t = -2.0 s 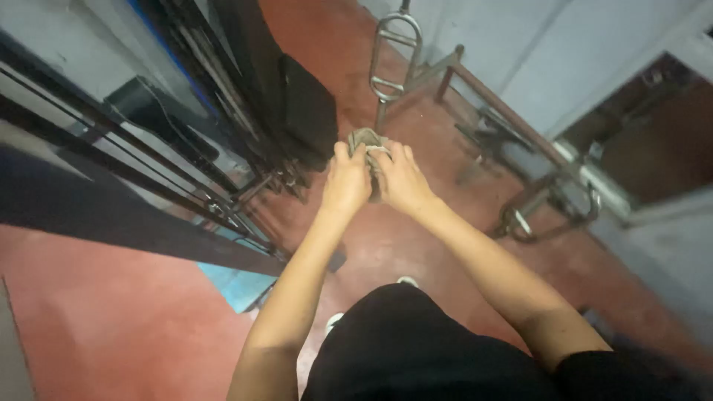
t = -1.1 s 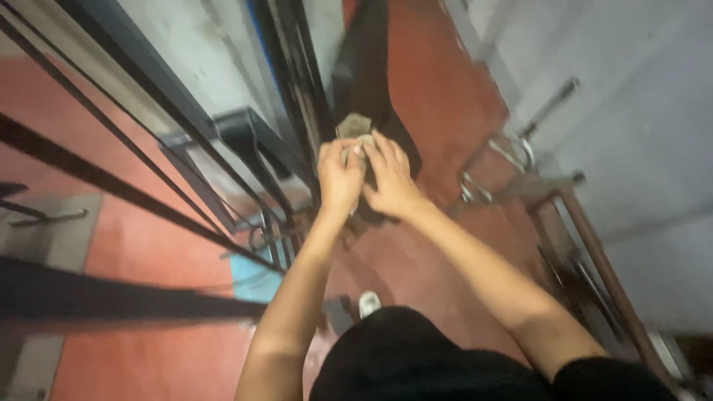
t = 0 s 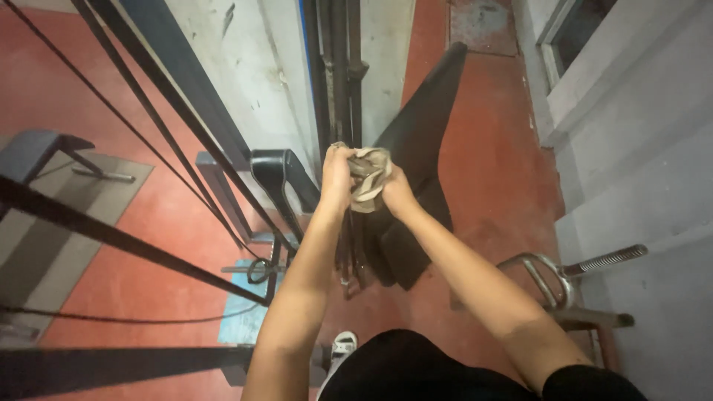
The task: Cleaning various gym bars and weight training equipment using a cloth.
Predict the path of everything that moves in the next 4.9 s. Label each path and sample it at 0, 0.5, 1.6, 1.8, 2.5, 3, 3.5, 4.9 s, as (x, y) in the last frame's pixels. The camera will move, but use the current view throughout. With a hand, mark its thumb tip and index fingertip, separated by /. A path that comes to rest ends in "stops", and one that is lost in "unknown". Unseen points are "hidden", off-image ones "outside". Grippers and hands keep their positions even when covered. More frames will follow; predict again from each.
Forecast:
beige cloth: (373, 178) (377, 103) (367, 61) (364, 65) (344, 86) outside outside (324, 114)
dark olive cloth with white print: (356, 169) (335, 106) (331, 55) (320, 29) outside (337, 29) (345, 66) hidden
long threaded barbell with star collars: (354, 139) (354, 139) (341, 67) (335, 78) (316, 92) (289, 87) (293, 103) (322, 146)
left hand: (347, 150)/(350, 148) (333, 97)/(334, 98) (331, 66)/(334, 64) (310, 44)/(323, 45) outside outside (341, 47)/(332, 40) (344, 150)/(339, 131)
right hand: (376, 172)/(363, 158) (379, 102)/(374, 88) (358, 68)/(347, 69) (350, 71)/(340, 68) (350, 88)/(334, 86) outside outside (316, 117)/(322, 89)

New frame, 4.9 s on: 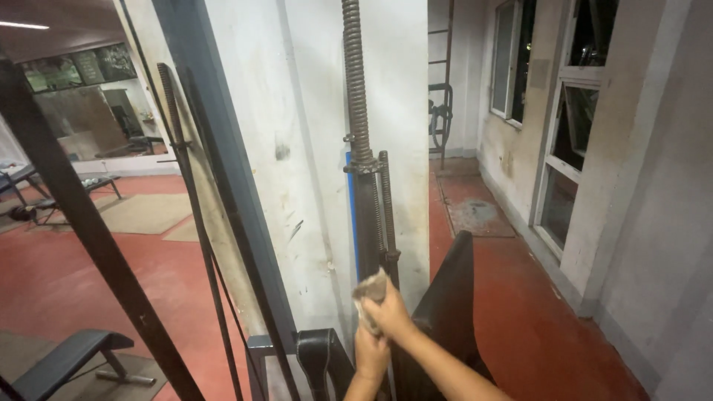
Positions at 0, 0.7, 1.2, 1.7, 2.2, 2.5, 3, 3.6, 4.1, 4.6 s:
beige cloth: (371, 295) (375, 340) (380, 353) (399, 352) (414, 349) (424, 357) (461, 373) outside hidden hidden
dark olive cloth with white print: hidden hidden hidden hidden hidden hidden (440, 317) (461, 360) (466, 392) outside
long threaded barbell with star collars: (377, 317) (382, 353) (387, 368) (404, 374) (420, 374) (431, 374) (453, 369) (448, 375) (455, 399) outside
left hand: (387, 326)/(381, 310) (395, 380)/(387, 369) (404, 385)/(402, 391) (424, 390)/(423, 390) (437, 394)/(434, 400) (437, 397)/(436, 389) (437, 311)/(448, 308) (469, 349)/(456, 346) (474, 384)/(464, 379) (487, 385)/(482, 392)
right hand: (365, 298)/(369, 277) (365, 330)/(366, 328) (369, 341)/(372, 336) (387, 344)/(389, 336) (404, 340)/(406, 335) (416, 347)/(420, 339) (458, 364)/(450, 354) (442, 390)/(437, 381) outside outside

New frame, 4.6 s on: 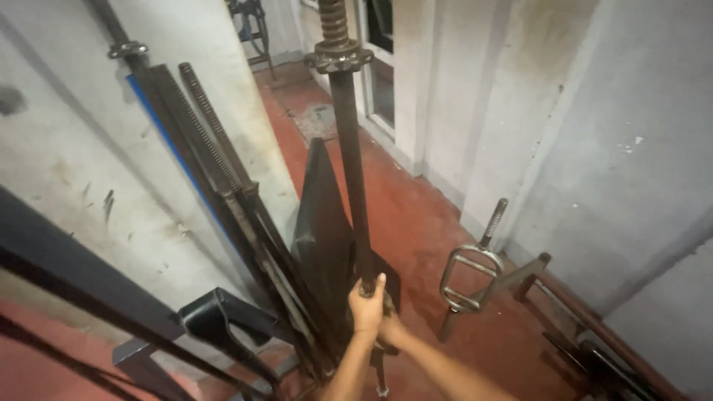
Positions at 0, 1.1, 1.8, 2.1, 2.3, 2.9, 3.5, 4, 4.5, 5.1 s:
beige cloth: hidden (439, 332) (466, 349) (479, 354) (493, 355) (572, 369) (677, 349) (701, 341) (688, 353) (662, 366)
dark olive cloth with white print: (381, 299) (429, 266) (449, 276) (462, 282) (480, 277) (532, 285) (618, 272) (636, 274) (620, 306) (599, 332)
long threaded barbell with star collars: (371, 301) (433, 307) (459, 321) (472, 324) (487, 325) (552, 334) (648, 317) (669, 317) (657, 334) (634, 354)
left hand: (382, 275)/(380, 282) (427, 227)/(420, 243) (451, 232)/(447, 244) (466, 234)/(462, 243) (479, 231)/(478, 241) (525, 238)/(529, 249) (610, 230)/(606, 235) (624, 244)/(623, 246) (611, 279)/(614, 283) (591, 308)/(601, 315)
right hand: (365, 320)/(368, 308) (429, 330)/(432, 324) (456, 351)/(459, 344) (470, 354)/(474, 350) (485, 354)/(487, 353) (562, 376)/(565, 374) (675, 358)/(676, 356) (704, 354)/(706, 355) (695, 364)/(697, 365) (666, 373)/(671, 375)

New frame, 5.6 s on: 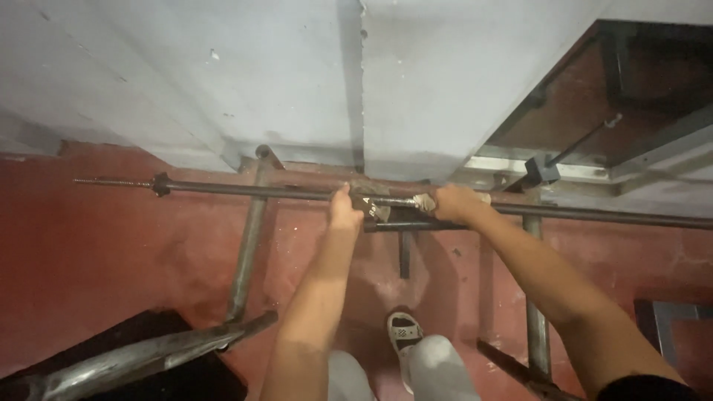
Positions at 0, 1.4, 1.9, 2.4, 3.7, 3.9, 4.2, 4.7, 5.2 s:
beige cloth: (424, 203) (423, 210) (423, 209) (427, 206) (417, 184) (413, 184) (397, 194) (341, 273) outside
dark olive cloth with white print: (370, 202) (372, 207) (373, 207) (375, 207) (358, 192) (361, 199) (365, 210) (299, 316) outside
long threaded barbell with star collars: (401, 203) (402, 210) (401, 209) (405, 206) (423, 192) stops
left hand: (346, 183)/(353, 180) (351, 189)/(358, 186) (351, 192)/(357, 193) (357, 188)/(360, 192) (360, 189)/(358, 177) (364, 197)/(359, 183) (372, 209)/(367, 189) (307, 311)/(294, 269) outside
right hand: (430, 213)/(437, 203) (430, 219)/(431, 211) (432, 218)/(431, 209) (434, 216)/(432, 201) (415, 190)/(415, 174) (406, 190)/(405, 176) (390, 206)/(390, 186) (337, 301)/(320, 262) outside

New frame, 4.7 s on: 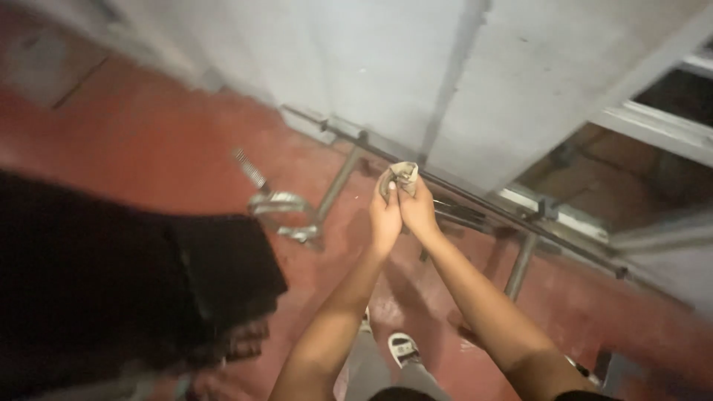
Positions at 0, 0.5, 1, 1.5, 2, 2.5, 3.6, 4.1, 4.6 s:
beige cloth: (404, 176) (303, 238) outside outside outside outside outside outside outside
dark olive cloth with white print: (385, 184) (289, 262) outside outside outside outside outside outside outside
left hand: (391, 181)/(389, 168) (294, 265)/(281, 247) outside outside outside outside outside unknown
right hand: (400, 185)/(398, 170) (306, 254)/(297, 236) outside outside outside outside outside outside unknown

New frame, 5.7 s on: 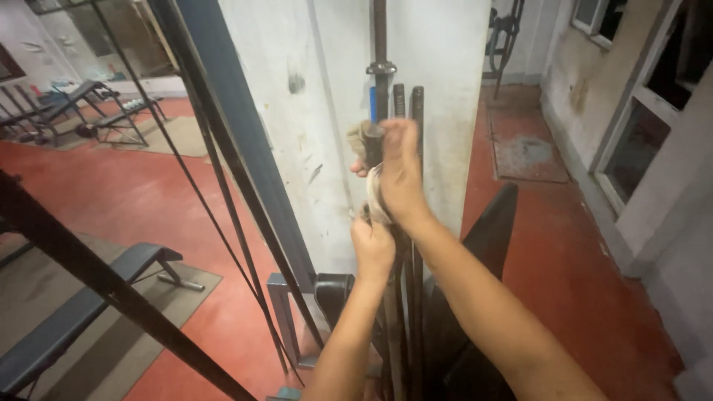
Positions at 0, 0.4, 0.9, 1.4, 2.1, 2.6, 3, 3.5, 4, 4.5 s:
beige cloth: (371, 173) (365, 192) (375, 185) (358, 236) (382, 338) (383, 346) (384, 351) (385, 360) (386, 368) (397, 355)
dark olive cloth with white print: (370, 216) (375, 222) (380, 229) (371, 271) (361, 321) (368, 311) (374, 303) (385, 289) (389, 299) (398, 315)
short steel bar with smooth ends: (390, 312) (387, 320) (391, 319) (378, 319) (386, 330) (390, 343) (388, 340) (380, 324) (381, 326) (388, 327)
left hand: (378, 203)/(389, 200) (368, 207)/(379, 199) (377, 215)/(387, 216) (332, 238)/(353, 227) (332, 295)/(338, 278) (414, 334)/(399, 335) (408, 314)/(398, 325) (400, 276)/(387, 280) (400, 270)/(391, 284) (408, 280)/(394, 290)
right hand: (396, 132)/(380, 128) (355, 205)/(362, 163) (346, 160)/(359, 148) (347, 232)/(352, 220) (373, 326)/(378, 314) (377, 355)/(379, 344) (374, 348)/(378, 336) (368, 356)/(366, 334) (372, 378)/(377, 374) (373, 361)/(374, 331)

